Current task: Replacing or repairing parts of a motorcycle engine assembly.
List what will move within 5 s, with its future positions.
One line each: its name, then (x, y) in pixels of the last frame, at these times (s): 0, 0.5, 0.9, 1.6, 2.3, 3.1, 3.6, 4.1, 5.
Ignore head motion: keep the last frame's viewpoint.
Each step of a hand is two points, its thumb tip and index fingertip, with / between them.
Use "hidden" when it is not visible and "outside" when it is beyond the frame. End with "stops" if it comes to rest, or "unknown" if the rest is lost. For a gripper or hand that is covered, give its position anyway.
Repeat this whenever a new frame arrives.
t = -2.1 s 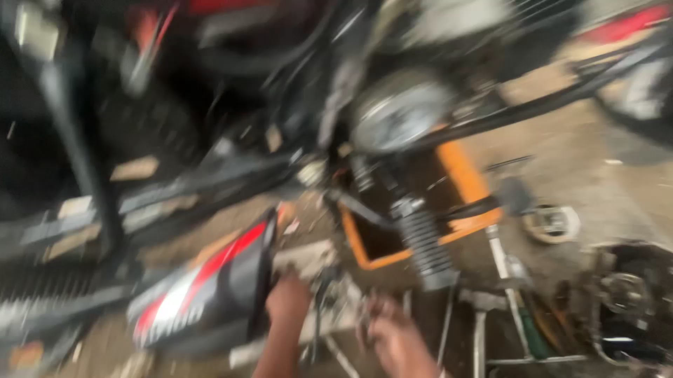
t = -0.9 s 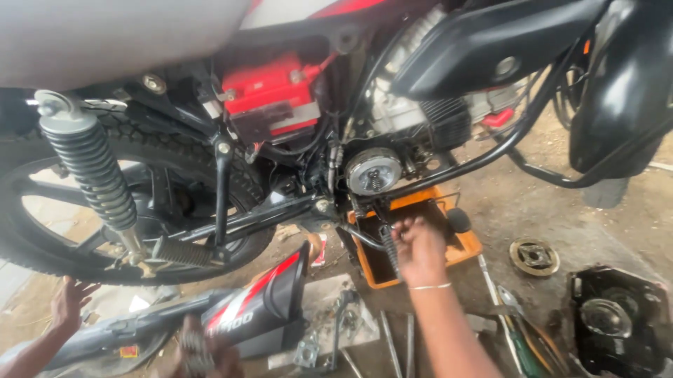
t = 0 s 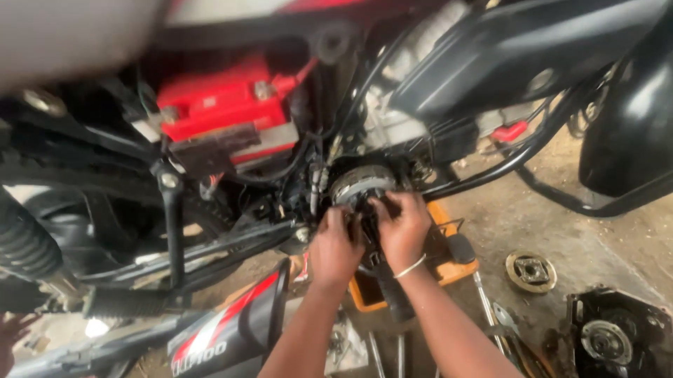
orange oil drain tray: (410, 257) (410, 257) (410, 257) (407, 253) (462, 266) outside outside outside hidden
handful of clutch springs: (351, 223) (352, 215) (345, 216) (336, 239) hidden hidden hidden hidden (354, 282)
left hand: (359, 218)/(346, 210) (359, 211)/(338, 211) (354, 211)/(327, 203) (353, 231)/(334, 232) (368, 220)/(358, 226) unknown
right hand: (377, 199)/(390, 195) (375, 214)/(381, 213) (416, 264)/(421, 259) (419, 286)/(418, 289) (483, 321)/(479, 323) outside outside outside (380, 276)/(387, 258)

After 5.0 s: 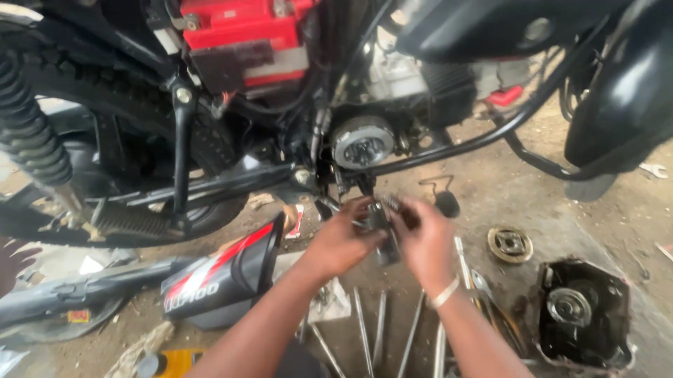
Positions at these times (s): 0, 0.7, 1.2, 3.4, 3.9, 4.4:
clutch coil spring: (390, 202) (361, 149) hidden hidden hidden hidden
handful of clutch springs: (363, 224) (340, 213) (312, 200) hidden hidden hidden
left hand: (381, 237)/(369, 196) (351, 216)/(344, 209) (322, 204)/(321, 196) unknown
right hand: (389, 218)/(396, 201) (351, 147)/(370, 151) (395, 220)/(400, 214) outside unknown

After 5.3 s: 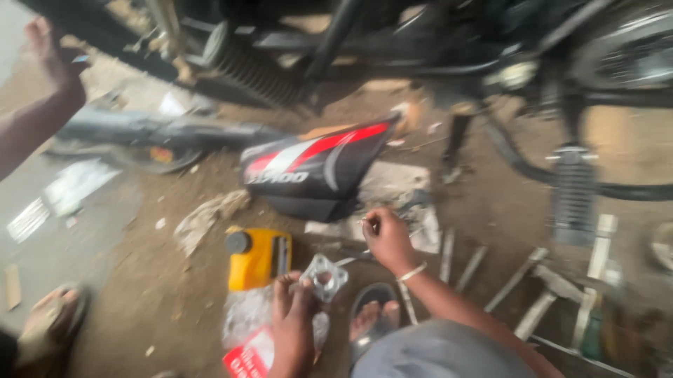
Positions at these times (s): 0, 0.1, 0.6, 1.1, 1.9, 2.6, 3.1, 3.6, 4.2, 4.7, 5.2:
silver clutch lifter plate: (324, 278) (344, 261) (639, 334) outside (635, 82) (628, 74) (627, 68) (618, 68) (624, 72) (611, 73) (612, 73)
small steel bolt: (374, 226) (383, 228) (549, 268) (672, 343) (601, 101) (604, 96) (609, 91) (604, 89) (611, 89) (607, 90) (598, 91)
left hand: (307, 283)/(306, 277) (323, 266)/(320, 260) (479, 262)/(465, 243) (594, 305)/(578, 280) (555, 94)/(544, 83) (558, 94)/(532, 98) (558, 91)/(549, 109) (555, 90)/(553, 105) (552, 93)/(552, 106) (557, 93)/(552, 105) (564, 91)/(553, 101)
right hand: (363, 223)/(368, 219) (381, 227)/(386, 222) (550, 285)/(568, 270) (669, 338)/outside (595, 108)/(612, 91) (602, 98)/(626, 91) (612, 93)/(629, 91) (606, 92)/(615, 95) (599, 93)/(626, 93) (619, 87)/(595, 108) (601, 94)/(610, 98)

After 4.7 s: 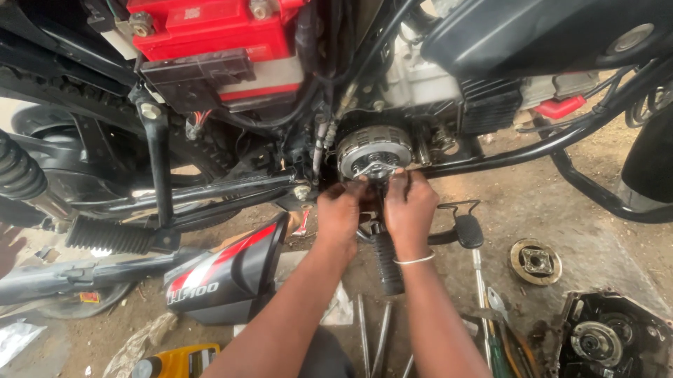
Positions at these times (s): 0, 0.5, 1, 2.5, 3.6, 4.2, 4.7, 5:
silver clutch lifter plate: (375, 170) (375, 170) (375, 169) (393, 165) stops
small steel bolt: hidden hidden hidden hidden hidden (329, 284) (393, 205) (401, 188)
left hand: (363, 180)/(368, 187) (366, 179)/(366, 185) (357, 179)/(365, 184) (277, 339)/(271, 345) (287, 317)/(279, 316) (320, 279)/(325, 275) (311, 192)/(337, 203) (350, 197)/(359, 198)
right hand: (398, 169)/(395, 183) (389, 176)/(398, 177) (390, 174)/(392, 182) (359, 257)/(366, 253) (344, 260)/(351, 257) (329, 306)/(315, 283) (387, 212)/(398, 211) (392, 198)/(402, 197)

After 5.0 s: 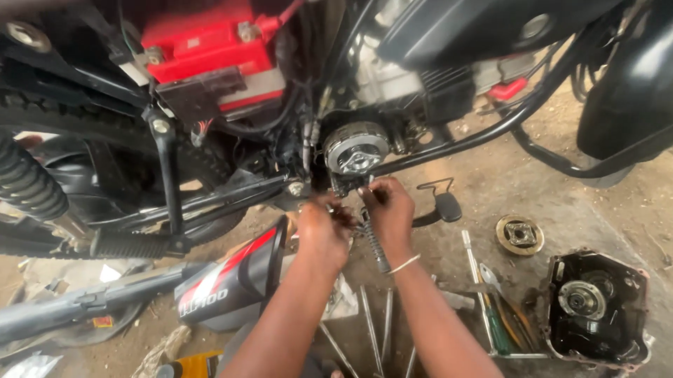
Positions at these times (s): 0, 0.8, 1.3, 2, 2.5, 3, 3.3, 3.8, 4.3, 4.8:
T-handle socket wrench: hidden hidden hidden hidden hidden hidden hidden (424, 318) (424, 318) (442, 329)
small steel bolt: (369, 183) (357, 175) (361, 166) hidden hidden hidden hidden hidden hidden hidden
left hand: (326, 196)/(333, 196) (347, 182)/(351, 173) (362, 172)/(357, 166) (362, 165)/(368, 169) (368, 162)/(362, 169) (365, 161)/(370, 165) (363, 164)/(371, 168) (370, 165)/(366, 177) (366, 157)/(372, 164) (369, 155)/(373, 167)
right hand: (362, 192)/(371, 190) (370, 186)/(370, 181) (371, 187)/(371, 190) (371, 181)/(361, 182) (368, 185)/(366, 183) (373, 181)/(367, 181) (376, 187)/(380, 182) (375, 274)/(392, 257) (406, 357)/(419, 354) (440, 365)/(444, 370)

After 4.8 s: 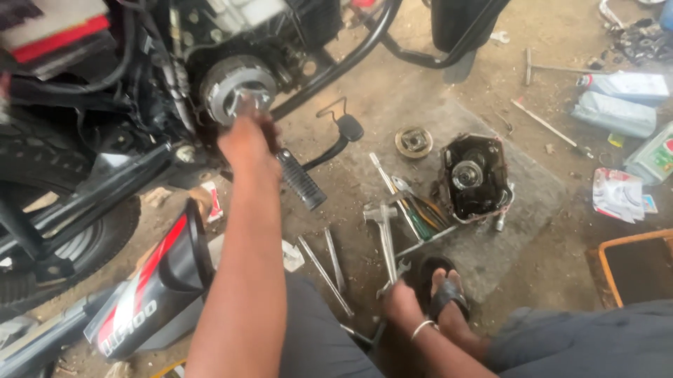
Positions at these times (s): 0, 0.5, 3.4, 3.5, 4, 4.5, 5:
T-handle socket wrench: (378, 246) (398, 246) (338, 196) (337, 193) (324, 193) (330, 191) (336, 200)
left hand: (253, 100)/(262, 112) (353, 162)/(328, 166) (289, 126)/(296, 131) (286, 124)/(294, 128) (285, 124)/(293, 126) (291, 130)/(302, 130) (303, 147)/(311, 146)
right hand: (389, 283)/(394, 285) (394, 282)/(389, 251) (426, 289)/(415, 272) (406, 299)/(401, 278) (347, 306)/(353, 272) (380, 278)/(388, 251) (363, 255)/(355, 248)

